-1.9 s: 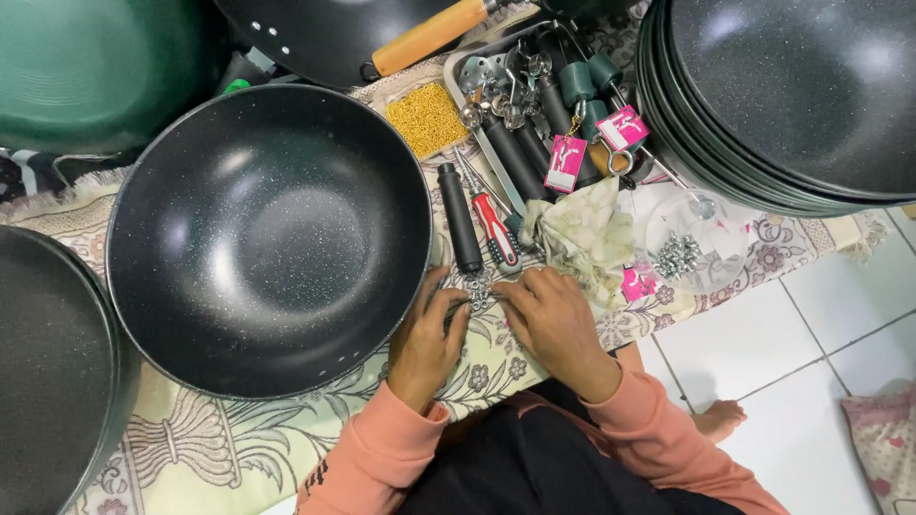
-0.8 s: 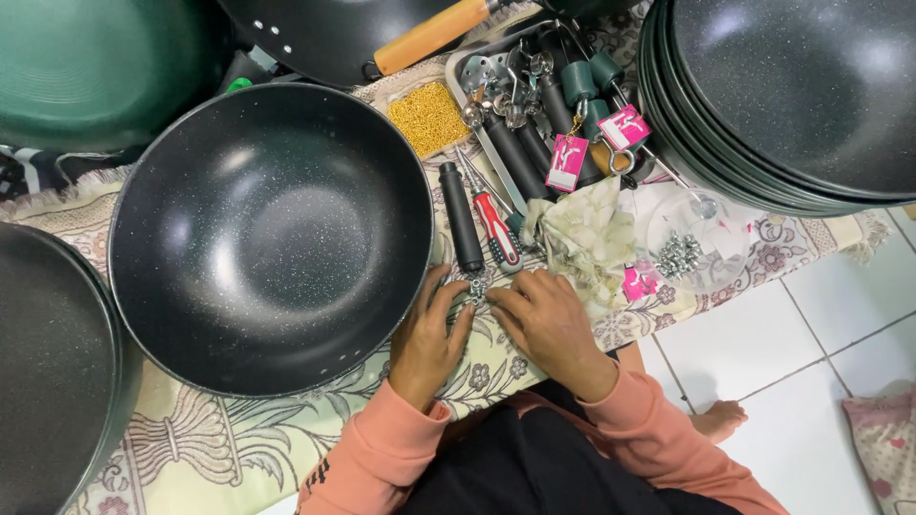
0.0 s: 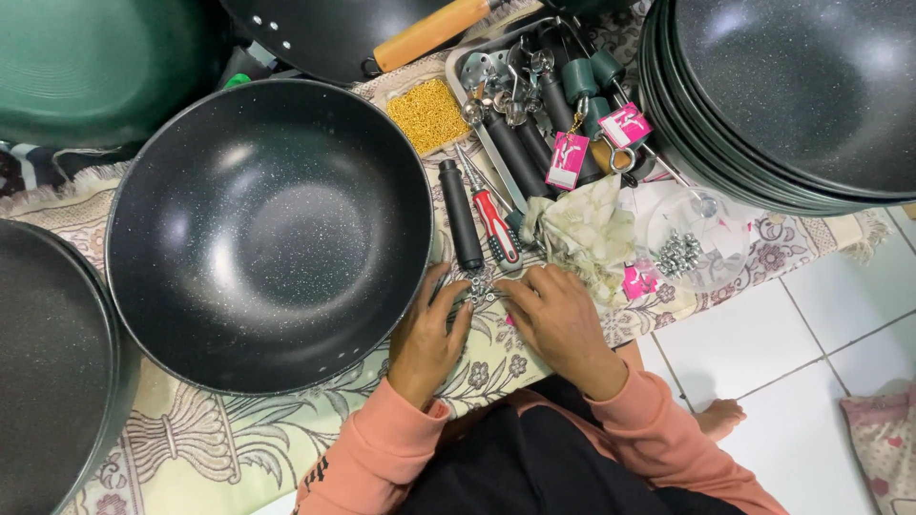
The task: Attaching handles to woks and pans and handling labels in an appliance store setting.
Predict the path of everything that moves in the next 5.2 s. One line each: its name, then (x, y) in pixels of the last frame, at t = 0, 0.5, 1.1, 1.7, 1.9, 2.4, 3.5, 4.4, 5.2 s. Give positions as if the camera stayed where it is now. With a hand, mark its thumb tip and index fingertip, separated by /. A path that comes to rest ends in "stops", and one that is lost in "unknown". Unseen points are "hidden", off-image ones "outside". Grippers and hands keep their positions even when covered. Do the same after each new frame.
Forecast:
left hand: (471, 305)/(470, 284) (470, 305)/(471, 291) (471, 304)/(470, 287) (471, 306)/(479, 282) (472, 305)/(476, 284) (471, 305)/(467, 293) (477, 306)/(467, 293) (472, 299)/(468, 286) (456, 292)/(453, 264)
right hand: (503, 299)/(497, 284) (492, 302)/(494, 296) (497, 298)/(496, 284) (497, 299)/(498, 284) (497, 299)/(498, 286) (497, 301)/(495, 290) (494, 306)/(496, 296) (500, 296)/(495, 287) (479, 255)/(475, 236)

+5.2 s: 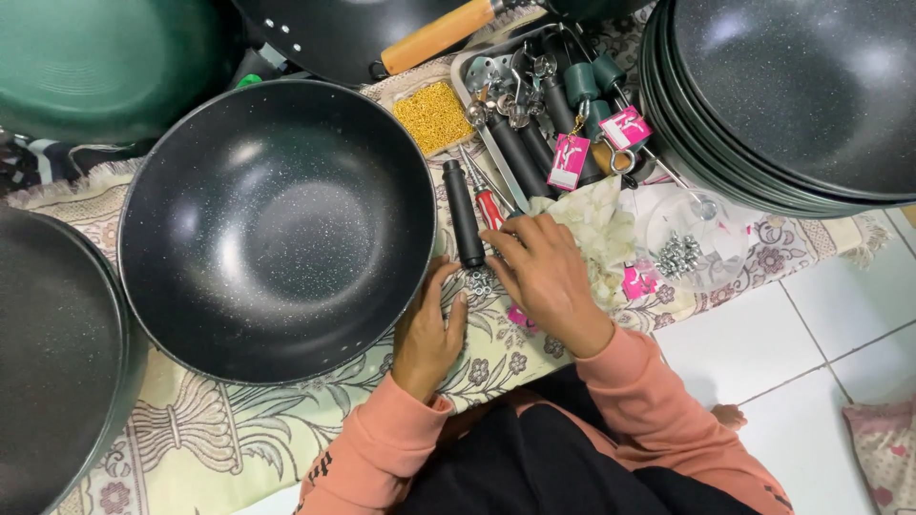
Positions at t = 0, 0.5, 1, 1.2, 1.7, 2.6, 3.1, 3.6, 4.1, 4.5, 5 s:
green wok with speckled black interior: (276, 232) (276, 232) (276, 232) (276, 232) (291, 241) (297, 244) stops
metal handle bracket: hidden hidden hidden hidden hidden hidden hidden (507, 71) (543, 228) (536, 259) (532, 206)
left hand: (462, 289)/(459, 261) (479, 316)/(483, 293) (320, 401)/(306, 385) (273, 395)/(260, 369) (322, 378)/(326, 367) (403, 338)/(404, 314) (539, 260)/(518, 197) (535, 240)/(503, 182) (513, 240)/(522, 227) (524, 259)/(541, 267) (461, 316)/(431, 264)
right hand: (486, 252)/(483, 233) (550, 222)/(541, 207) (400, 344)/(386, 308) (364, 353)/(340, 332) (401, 339)/(390, 327) (536, 190)/(536, 162) (477, 126)/(466, 77) (514, 106)/(500, 90) (578, 234)/(559, 217) (565, 263)/(553, 251) (534, 218)/(532, 200)

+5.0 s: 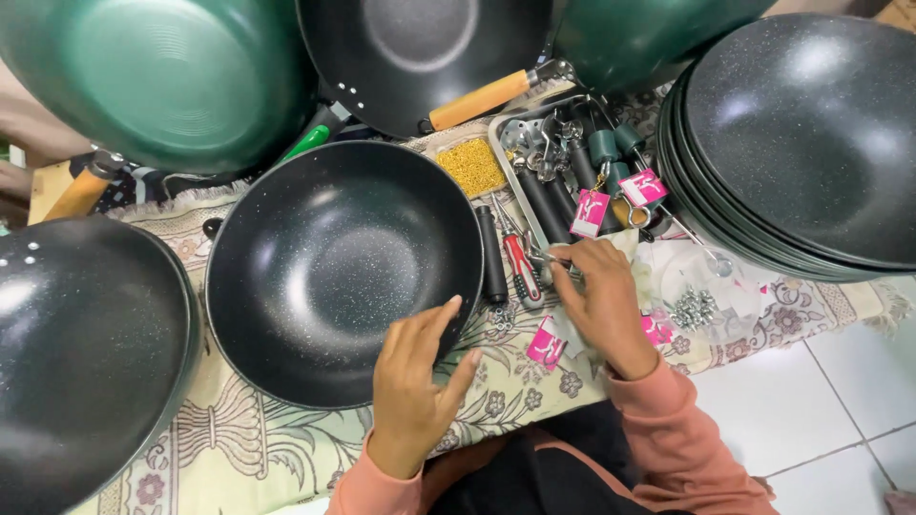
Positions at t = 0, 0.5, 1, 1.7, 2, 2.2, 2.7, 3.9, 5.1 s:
green wok with speckled black interior: (343, 275) (341, 279) (328, 241) (299, 322) (315, 372) (342, 387) (349, 349) (335, 275) (327, 275)
metal handle bracket: (551, 259) (525, 258) (535, 270) (535, 270) (535, 270) (535, 270) (535, 270) (521, 255) (398, 339)
left hand: (479, 351)/(456, 301) (424, 362)/(430, 329) (419, 376)/(405, 356) (318, 474)/(288, 426) (382, 500)/(315, 436) (385, 500)/(311, 440) (389, 451)/(332, 396) (357, 365)/(371, 342) (366, 363)/(373, 335)
right hand: (553, 270)/(552, 253) (520, 275)/(523, 245) (457, 333)/(445, 289) (479, 294)/(452, 299) (474, 296)/(455, 307) (486, 282)/(469, 303) (490, 314)/(467, 280) (535, 282)/(514, 243) (433, 404)/(420, 389)

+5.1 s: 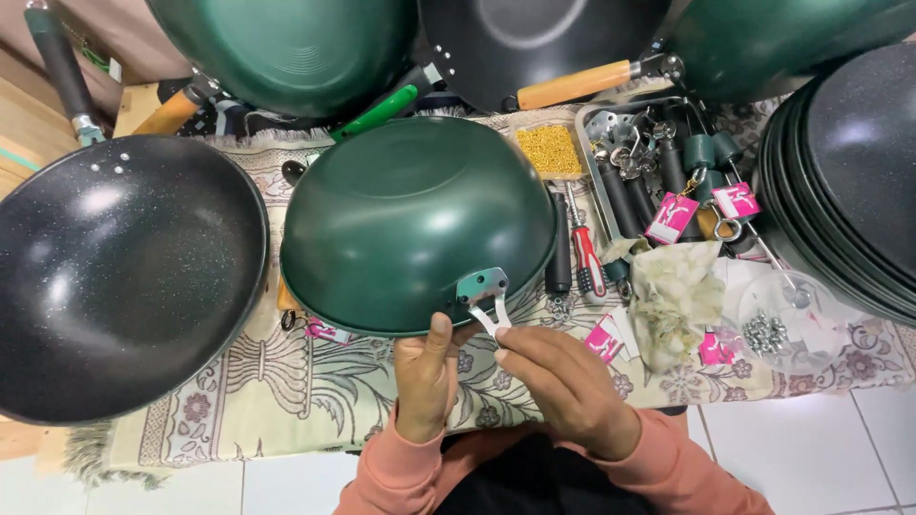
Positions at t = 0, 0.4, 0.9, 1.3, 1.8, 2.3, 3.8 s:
metal handle bracket: (485, 300) (475, 306) (469, 320) (472, 334) (471, 337) (470, 338) (462, 338)
left hand: (441, 320)/(451, 295) (461, 323)/(455, 300) (459, 323)/(454, 289) (453, 329)/(448, 314) (454, 330)/(445, 314) (458, 329)/(446, 312) (447, 324)/(437, 310)
right hand: (508, 372)/(499, 354) (499, 369)/(486, 360) (486, 380)/(479, 368) (522, 331)/(532, 301) (488, 316)/(485, 307) (483, 313)/(481, 305) (552, 315)/(572, 309)

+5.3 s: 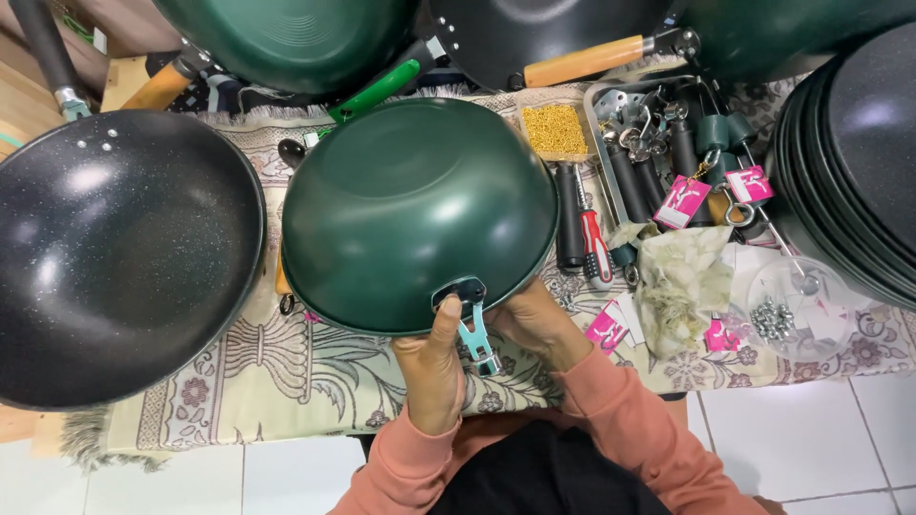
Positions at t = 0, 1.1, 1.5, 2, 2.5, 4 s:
right hand: (475, 290)/(471, 272) (475, 302)/(460, 280) (494, 313)/(477, 297) (493, 314)/(478, 301) (564, 272)/(564, 269) (466, 295)/(464, 282)

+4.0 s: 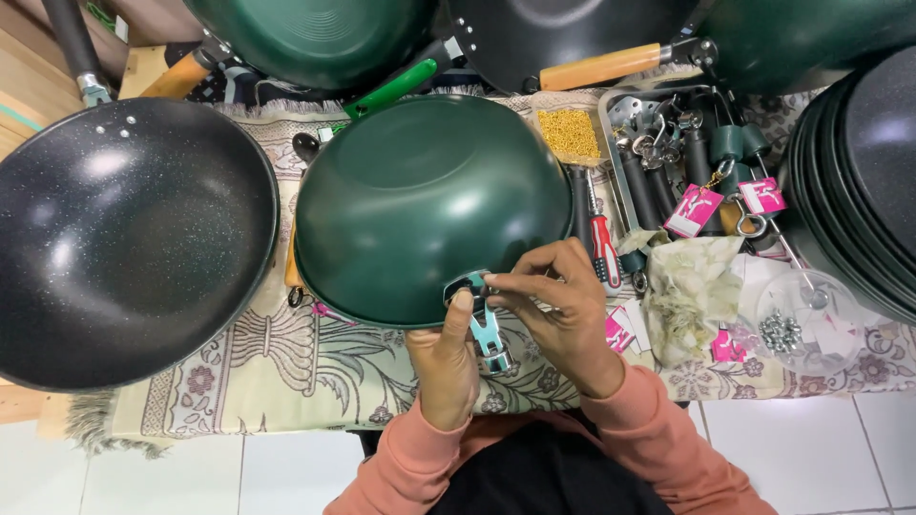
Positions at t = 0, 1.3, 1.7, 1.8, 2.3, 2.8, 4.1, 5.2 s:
right hand: (489, 290)/(487, 277) (495, 281)/(486, 282) (490, 283)/(483, 285) (488, 285)/(485, 283) (487, 296)/(496, 275) (524, 273)/(502, 283) (498, 332)/(479, 312) (547, 316)/(549, 287)

